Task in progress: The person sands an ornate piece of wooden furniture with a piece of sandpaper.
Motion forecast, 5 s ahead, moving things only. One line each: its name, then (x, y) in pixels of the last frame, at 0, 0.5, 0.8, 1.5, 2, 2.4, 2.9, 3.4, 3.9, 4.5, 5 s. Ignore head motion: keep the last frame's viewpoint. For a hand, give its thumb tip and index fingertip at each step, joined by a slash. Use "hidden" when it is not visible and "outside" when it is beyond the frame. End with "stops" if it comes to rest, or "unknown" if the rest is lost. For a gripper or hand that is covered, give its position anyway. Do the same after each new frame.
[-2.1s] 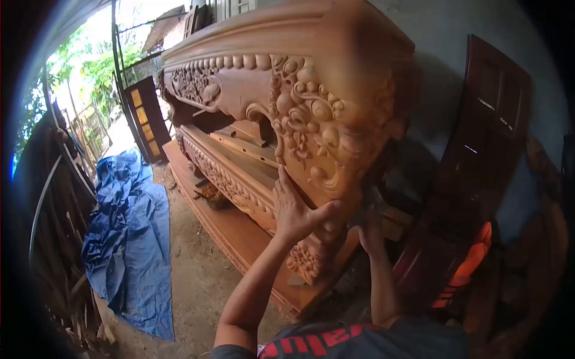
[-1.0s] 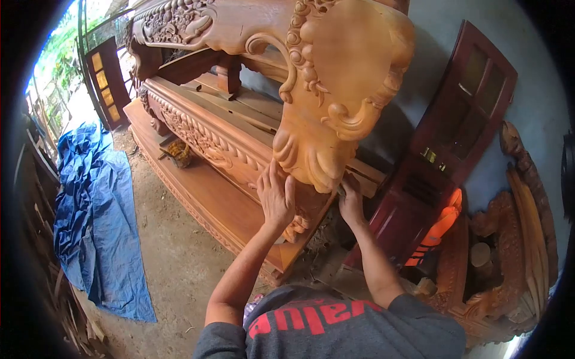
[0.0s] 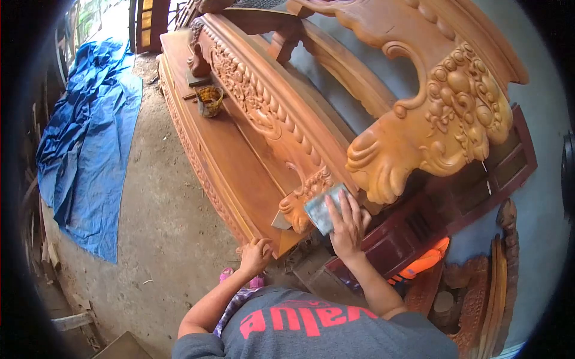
folded grey-blue sandpaper: (327, 207) (329, 223) (320, 195) (350, 218) (335, 208) (354, 205) (371, 206) (399, 156) (354, 208) (475, 311) (488, 321)
left hand: (271, 250)/(270, 241) (312, 240)/(304, 223) (323, 199)/(320, 196) (353, 226)/(347, 223) (338, 222)/(340, 220) (341, 211)/(334, 189) (363, 202)/(341, 167) (359, 198)/(340, 171) (351, 215)/(342, 189) (356, 225)/(352, 204) unknown
right hand: (334, 220)/(330, 198) (335, 234)/(332, 217) (349, 222)/(349, 217) (353, 238)/(358, 233) (337, 230)/(337, 210) (364, 215)/(353, 208) (368, 206)/(377, 189) (397, 156)/(397, 148) (349, 231)/(355, 212) (464, 321)/(475, 313) unknown

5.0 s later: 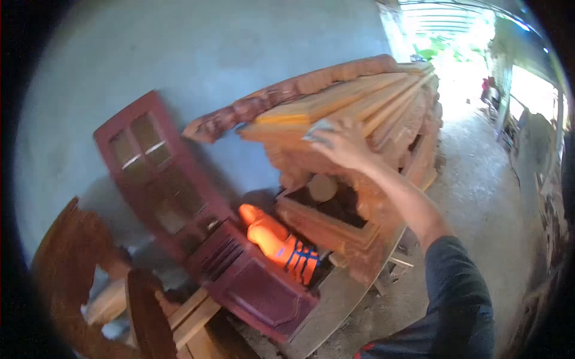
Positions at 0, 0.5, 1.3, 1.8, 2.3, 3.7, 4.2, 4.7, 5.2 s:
folded grey-blue sandpaper: (307, 170) (336, 118) (386, 92) (402, 84) (391, 105) (393, 69) (328, 97) (352, 87) (396, 80)

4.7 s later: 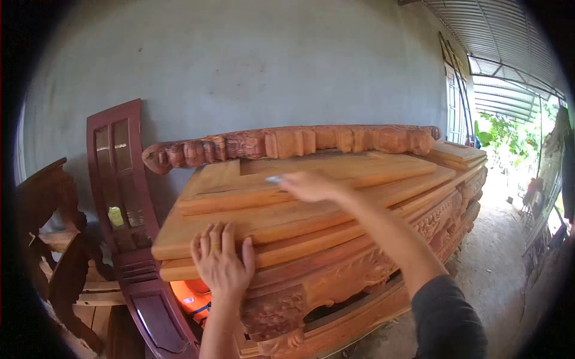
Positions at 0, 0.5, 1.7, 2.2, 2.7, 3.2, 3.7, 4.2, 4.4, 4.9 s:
folded grey-blue sandpaper: (276, 180) (400, 178) (370, 196) (434, 181) (282, 260) (437, 187) (431, 208) (259, 294) (275, 295) (437, 219)
left hand: (244, 240)/(229, 225) (241, 243)/(225, 226) (175, 241)/(167, 235) (169, 243)/(164, 236) (179, 243)/(170, 233) (175, 246)/(167, 234) (179, 246)/(171, 235) (184, 245)/(175, 234) (181, 242)/(174, 232) (172, 248)/(167, 236)
right hand: (281, 180)/(283, 188) (400, 182)/(401, 176) (380, 202)/(370, 194) (434, 187)/(435, 176) (298, 278)/(295, 259) (433, 197)/(439, 186) (433, 219)/(433, 208) (271, 314)/(263, 298) (282, 314)/(271, 297) (433, 228)/(443, 214)

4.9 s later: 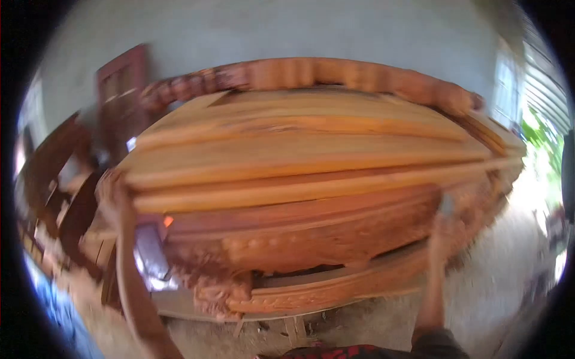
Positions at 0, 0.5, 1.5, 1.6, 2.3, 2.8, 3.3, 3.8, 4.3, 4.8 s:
folded grey-blue sandpaper: (447, 206) (262, 201) (192, 282) (193, 283) (182, 261) (170, 255) (179, 240) (172, 236) (212, 273) (215, 282)
left hand: (117, 183)/(117, 172) (112, 195)/(104, 179) (115, 204)/(106, 184) (127, 227)/(111, 207) (185, 264)/(165, 260) (164, 257)/(161, 257) (167, 233)/(177, 237) (160, 226)/(170, 228) (202, 263)/(207, 266) (205, 269)/(205, 271)
right hand: (438, 216)/(456, 202) (268, 214)/(253, 192) (196, 295)/(186, 283) (201, 296)/(190, 286) (169, 193)/(170, 179) (171, 183)/(174, 163) (171, 181)/(174, 162) (172, 180)/(174, 160) (172, 179)/(177, 160) (174, 179)/(181, 156)

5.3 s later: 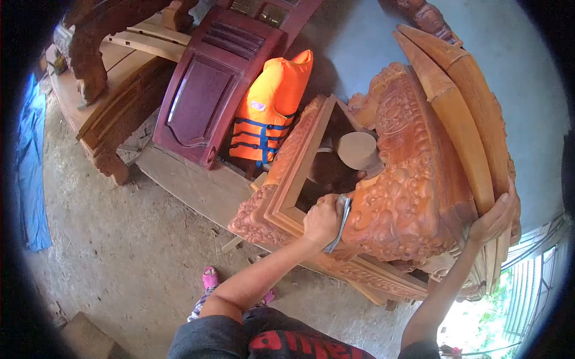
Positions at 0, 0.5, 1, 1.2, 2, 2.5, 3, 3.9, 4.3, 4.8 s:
folded grey-blue sandpaper: (340, 223) (329, 206) (322, 215) (311, 241) (417, 288) (474, 275) (447, 288) (442, 267) (369, 266) (387, 269)
left hand: (343, 197)/(333, 201) (326, 190)/(316, 190) (315, 203)/(305, 204) (307, 224)/(296, 228) (410, 298)/(413, 290) (445, 252)/(462, 230) (433, 264)/(453, 237) (421, 265)/(453, 244) (420, 270)/(458, 251) (420, 267)/(458, 248)
right hand: (507, 194)/(510, 176) (508, 195)/(510, 176) (507, 194)/(510, 177) (506, 195)/(509, 180) (398, 297)/(424, 286) (462, 275)/(477, 271) (433, 283)/(448, 277) (422, 279)/(439, 273) (353, 269)/(371, 263) (375, 268)/(386, 262)

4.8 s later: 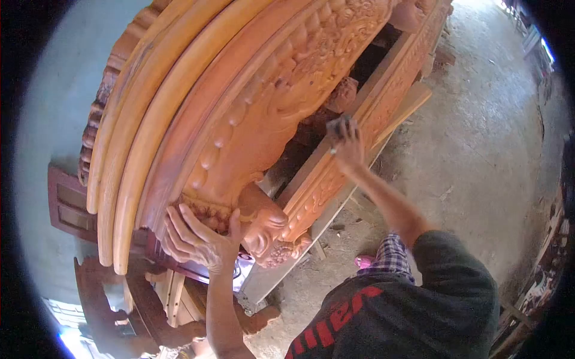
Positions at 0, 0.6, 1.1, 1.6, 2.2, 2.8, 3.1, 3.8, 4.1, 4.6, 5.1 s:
folded grey-blue sandpaper: (338, 131) (271, 200) (270, 194) (271, 206) (248, 250) (286, 195) (328, 135) (265, 205) (303, 157) (354, 93) (379, 76)
left hand: (236, 208)/(179, 204) (226, 225)/(183, 209) (226, 225)/(186, 211) (225, 224)/(186, 212) (226, 224)/(186, 213) (226, 225)/(187, 213) (226, 224)/(186, 212) (225, 222)/(183, 213) (215, 213)/(173, 210) (209, 209)/(172, 212) (205, 209)/(171, 215)
right hand: (331, 152)/(327, 134) (266, 208)/(260, 204) (263, 197)/(261, 199) (261, 213)/(259, 197) (273, 263)/(251, 264) (297, 201)/(286, 193) (328, 156)/(315, 144) (283, 214)/(260, 201) (327, 120)/(308, 117) (358, 116)/(347, 99) (389, 84)/(381, 77)

